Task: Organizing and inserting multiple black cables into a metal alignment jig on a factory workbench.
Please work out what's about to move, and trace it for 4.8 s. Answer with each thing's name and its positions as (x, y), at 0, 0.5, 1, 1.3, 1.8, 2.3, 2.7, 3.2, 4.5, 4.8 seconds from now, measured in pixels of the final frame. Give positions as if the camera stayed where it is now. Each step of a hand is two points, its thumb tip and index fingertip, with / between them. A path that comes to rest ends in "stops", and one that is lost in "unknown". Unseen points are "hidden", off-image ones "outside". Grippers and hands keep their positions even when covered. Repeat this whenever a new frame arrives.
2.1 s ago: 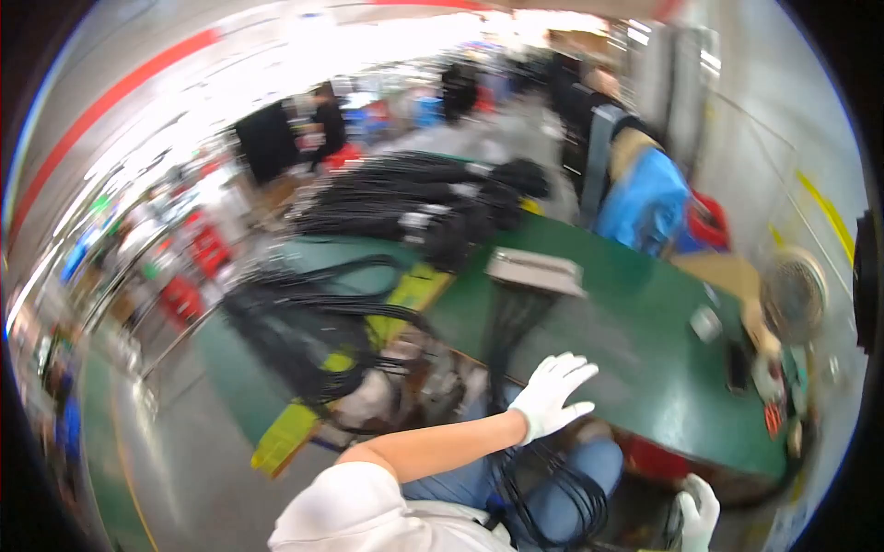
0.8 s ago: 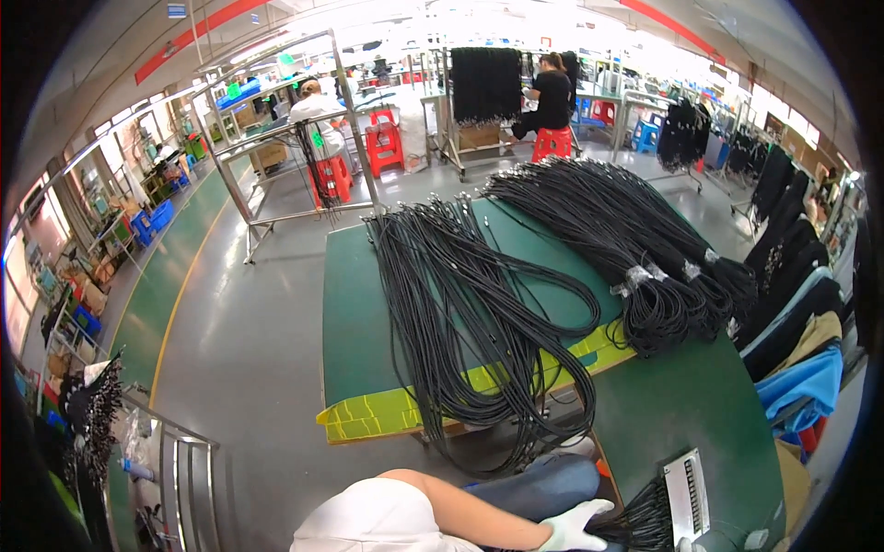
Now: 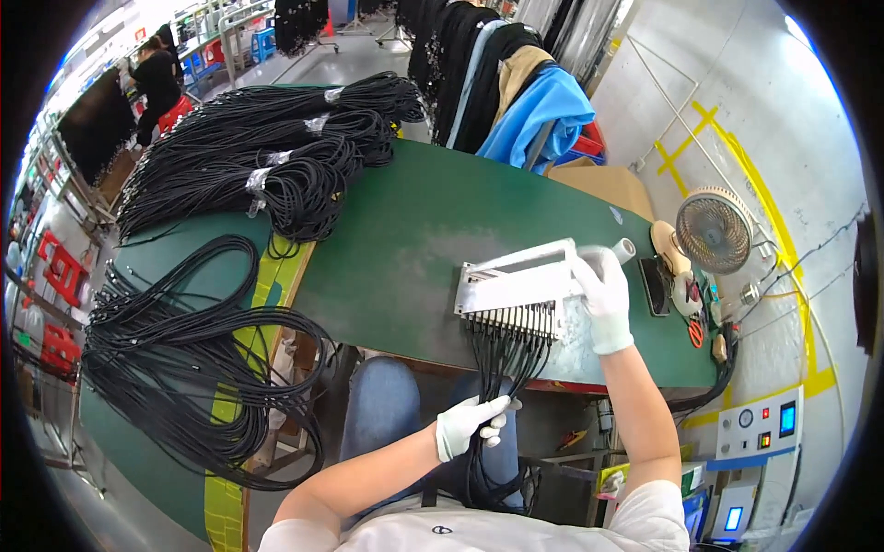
hinged metal alignment jig: (515, 294) (491, 306) (482, 304) (479, 304) (497, 306) (497, 306) (497, 306) (479, 301) (478, 305) (469, 310)
bundle of black cables: (489, 407) (497, 427) (503, 409) (505, 402) (468, 383) (508, 285) (500, 224) (499, 209) stops
left hand: (507, 398)/(518, 408) (508, 403)/(515, 412) (514, 376)/(537, 389) (517, 400)/(528, 416) (474, 352)/(491, 369) (350, 164)/(376, 164) (465, 197)/(465, 213) (414, 279)/(411, 267) (289, 274)/(285, 262) (267, 265)/(264, 257)
right hand: (576, 264)/(576, 256) (353, 308)/(356, 295) (542, 291)/(541, 283) (540, 290)/(540, 283) (507, 376)/(502, 327) (622, 312)/(622, 301) (598, 221)/(599, 202) (500, 333)/(499, 299) (518, 312)/(519, 288) (493, 310)/(493, 285)

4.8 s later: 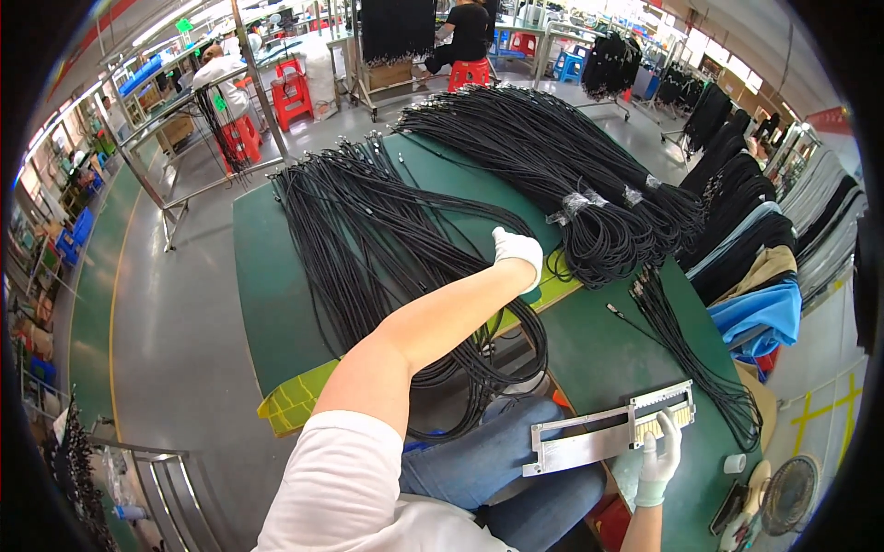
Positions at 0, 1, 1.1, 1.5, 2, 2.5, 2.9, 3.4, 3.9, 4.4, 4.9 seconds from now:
bundle of black cables: (442, 204) (425, 213) (442, 179) (401, 152) (476, 165) (543, 156) (579, 159) (547, 131) (585, 64) (592, 164) (656, 457)
left hand: (525, 263)/(525, 255) (486, 285)/(477, 270) (469, 274)/(461, 241) (383, 153)/(384, 133) (364, 175)/(370, 166) (395, 182)/(364, 149) (393, 204)/(360, 159) (544, 198)/(600, 137) (455, 98)/(448, 89) (361, 102)/(372, 92) (625, 380)/(633, 367)
right hand: (648, 433)/(661, 416) (479, 236)/(467, 242) (482, 198)/(462, 207) (317, 199)/(341, 220) (648, 144)/(603, 184) (791, 111)/(763, 113) (756, 28)/(733, 37) outside unknown

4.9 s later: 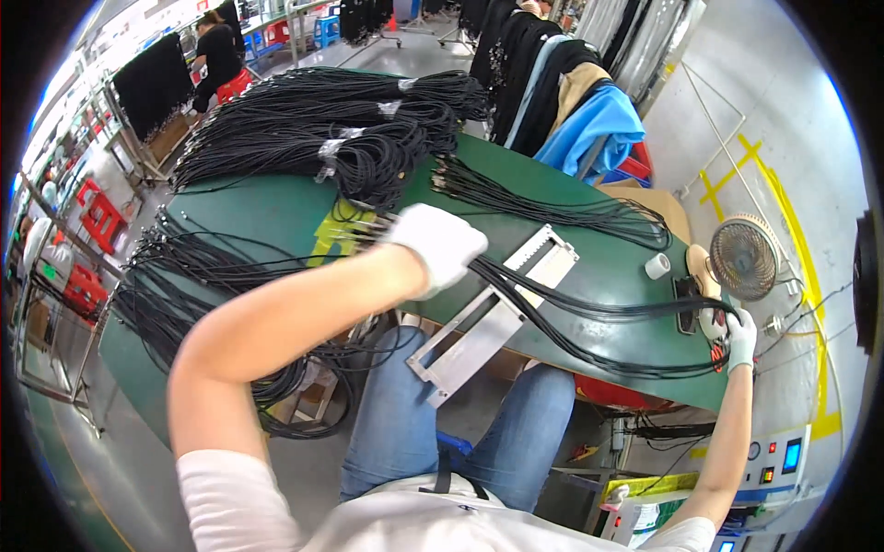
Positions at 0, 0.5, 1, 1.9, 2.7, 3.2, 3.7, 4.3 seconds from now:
hinged metal alignment jig: (518, 287) (519, 284) (503, 301) stops
bundle of black cables: (559, 310) (603, 321) (612, 338) (614, 327) stops
left hand: (458, 269)/(458, 253) (493, 302)/(496, 271) (461, 347)/(470, 306) (487, 315)/(484, 308) (474, 312)/(475, 299) (506, 345)/(507, 323) (482, 312)/(474, 306) (475, 308)/(468, 310)
right hand: (730, 311)/(730, 306) (614, 325)/(633, 295) (536, 312)/(543, 293) (532, 321)/(537, 312) (528, 324)/(535, 322) (521, 307)/(526, 297) (524, 318)/(527, 310) (531, 322)/(534, 312)

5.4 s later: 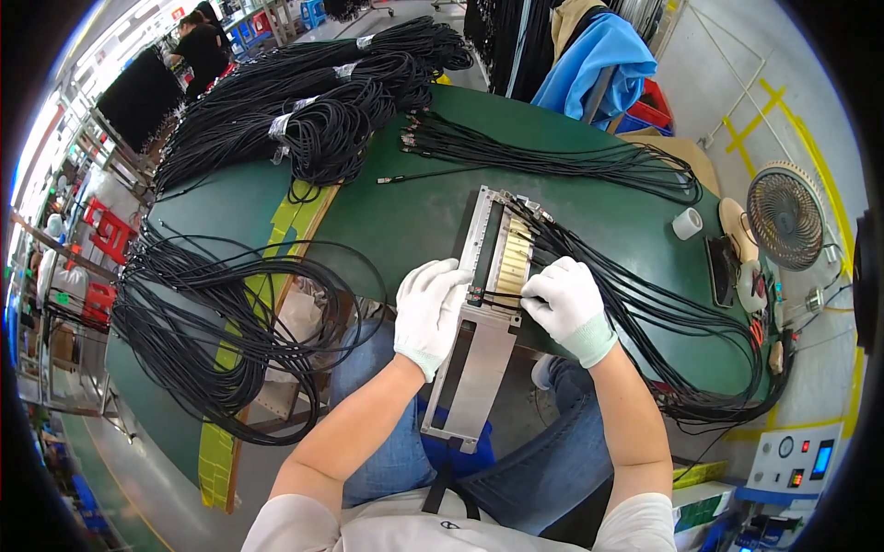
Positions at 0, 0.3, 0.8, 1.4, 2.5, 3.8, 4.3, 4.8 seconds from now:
left hand: (464, 291)/(466, 277) (504, 321)/(504, 298) (484, 286)/(478, 283) (461, 272)/(459, 269) (484, 274)/(476, 266) (514, 299)/(511, 284) (492, 268)/(486, 263) (490, 264)/(479, 263)
right hand: (531, 302)/(534, 298) (539, 280)/(549, 269) (500, 306)/(506, 289) (534, 289)/(538, 284) (522, 284)/(526, 270) (544, 253)/(555, 241) (553, 246)/(557, 241) (511, 285)/(521, 273)

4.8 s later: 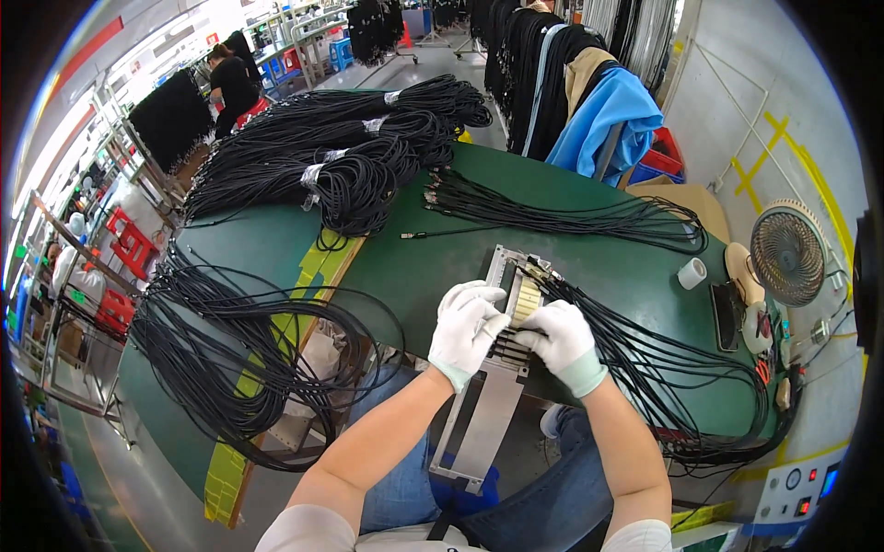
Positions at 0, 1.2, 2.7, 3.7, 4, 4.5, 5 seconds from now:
left hand: (502, 317)/(493, 316) (479, 306)/(481, 300) (504, 309)/(496, 305) (517, 335)/(518, 315) (520, 338)/(523, 322) (507, 312)/(501, 305) (484, 298)/(484, 289)
right hand: (521, 337)/(530, 327) (546, 326)/(550, 323) (530, 320)/(529, 311) (543, 327)/(548, 322) (570, 296)/(577, 291) (523, 316)/(529, 305) (544, 313)/(548, 310)

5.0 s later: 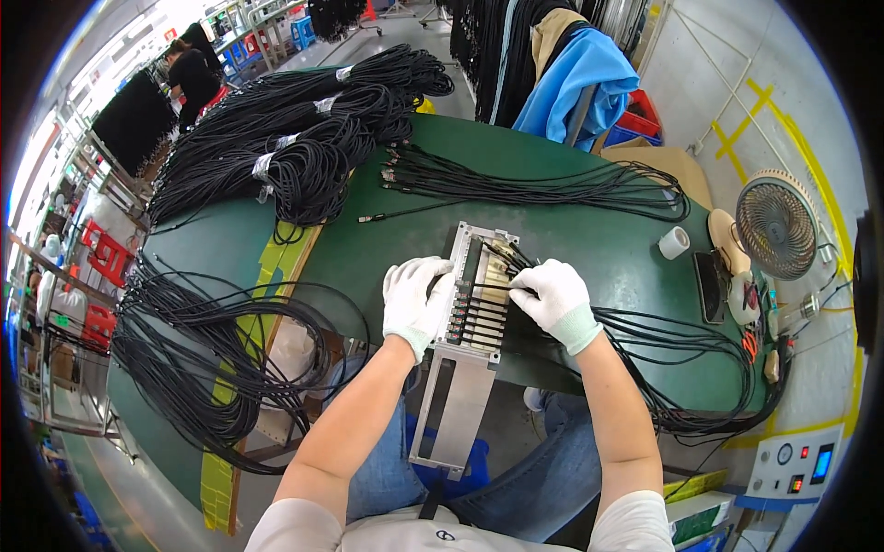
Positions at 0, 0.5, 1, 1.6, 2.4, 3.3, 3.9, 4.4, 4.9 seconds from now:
left hand: (450, 280)/(450, 270) (487, 309)/(489, 287) (490, 310)/(494, 295) (480, 288)/(474, 282) (448, 270)/(448, 263) (484, 285)/(481, 273) (449, 261)/(449, 258) (474, 277)/(476, 262) (493, 298)/(498, 282)
right hand: (515, 293)/(519, 289) (512, 298)/(517, 294) (540, 276)/(554, 272) (498, 295)/(504, 278) (523, 288)/(525, 287) (514, 278)/(518, 272) (521, 282)/(524, 276) (519, 285)/(521, 281) (539, 247)/(545, 240)

